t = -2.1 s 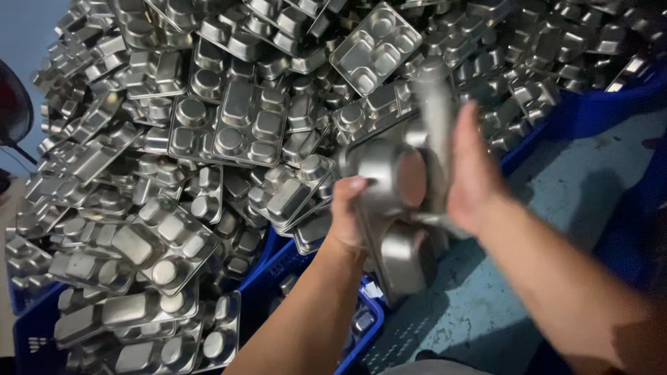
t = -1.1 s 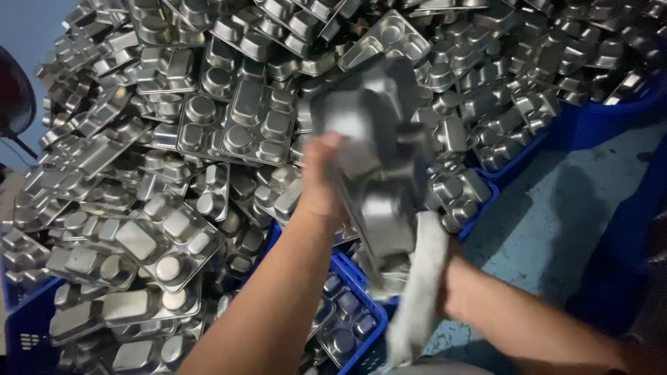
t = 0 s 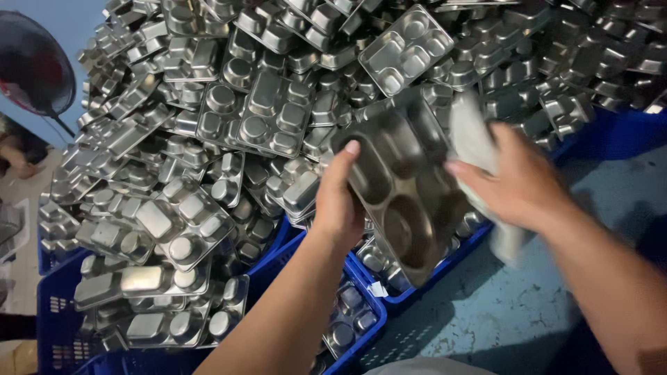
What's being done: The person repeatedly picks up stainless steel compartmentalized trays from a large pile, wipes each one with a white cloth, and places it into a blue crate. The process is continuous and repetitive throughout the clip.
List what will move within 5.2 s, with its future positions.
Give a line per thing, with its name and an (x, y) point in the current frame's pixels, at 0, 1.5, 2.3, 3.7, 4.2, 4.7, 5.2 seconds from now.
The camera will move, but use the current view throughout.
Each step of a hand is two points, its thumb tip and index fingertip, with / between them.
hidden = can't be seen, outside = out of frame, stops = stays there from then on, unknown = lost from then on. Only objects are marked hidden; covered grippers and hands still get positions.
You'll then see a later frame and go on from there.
steel compartment tray: (404, 187) (407, 230) (385, 186) (419, 211) (371, 219) (229, 287) outside
white cloth: (482, 167) (443, 106) (445, 172) (375, 120) (481, 166) (275, 290) outside
left hand: (349, 146)/(376, 143) (335, 196)/(362, 175) (308, 169)/(326, 151) (349, 166)/(370, 151) (257, 211)/(290, 198) (123, 367)/(145, 340) outside
right hand: (450, 168)/(475, 148) (428, 161)/(452, 102) (449, 208)/(444, 186) (379, 163)/(377, 128) (477, 146)/(480, 147) (259, 270)/(260, 274) outside

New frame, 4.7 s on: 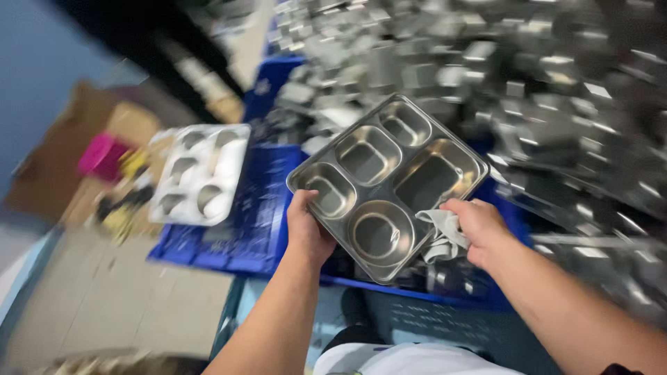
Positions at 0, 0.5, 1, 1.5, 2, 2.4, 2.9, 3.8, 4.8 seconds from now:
steel compartment tray: (388, 187) (202, 164) (211, 169) stops
white cloth: (443, 233) (260, 173) (350, 208) (452, 295) (484, 315) (524, 347) (536, 329) (587, 240) (600, 257)
steel compartment tray: hidden hidden hidden (448, 254) (448, 254) (462, 259) (451, 256) (544, 314) (583, 256)
left hand: (313, 191)/(333, 183) (171, 209)/(144, 207) (325, 185)/(328, 185) (449, 267)/(448, 272) (480, 351)/(490, 351) (445, 274)/(446, 278) (435, 265)/(430, 258) (538, 150)/(643, 197) (620, 167)/(664, 187)
right hand: (446, 205)/(441, 208) (247, 151)/(251, 154) (351, 205)/(355, 187) (438, 306)/(471, 275) (500, 329)/(489, 327) (544, 360)/(522, 343) (554, 340)/(530, 320) (535, 286)/(581, 230) (559, 242)/outside

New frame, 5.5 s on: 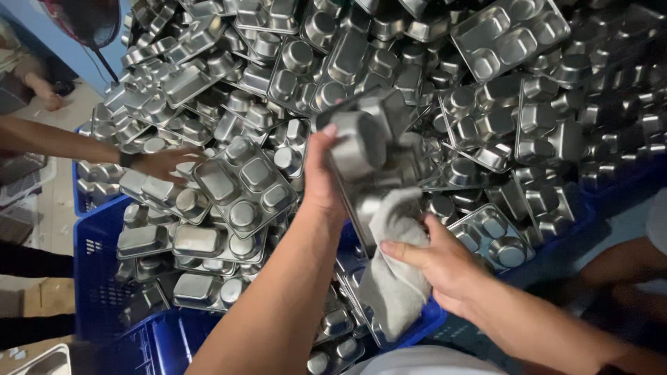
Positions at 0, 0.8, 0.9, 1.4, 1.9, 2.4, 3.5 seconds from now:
white cloth: (396, 260) (395, 202) (391, 201) (397, 139) (422, 159) (354, 116) (377, 211)
steel compartment tray: (373, 167) (352, 175) (347, 175) (328, 161) (325, 163) (338, 180) (328, 132)
left hand: (328, 128)/(355, 115) (294, 150)/(324, 126) (285, 150)/(321, 137) (245, 155)/(294, 137) (226, 151)/(277, 137) (309, 168)/(336, 153) (378, 196)/(380, 134)
right hand: (386, 242)/(405, 212) (388, 209)/(394, 167) (381, 207)/(394, 171) (399, 162)/(402, 114) (409, 127)/(405, 124) (364, 105)/(369, 93) (370, 114)/(351, 134)

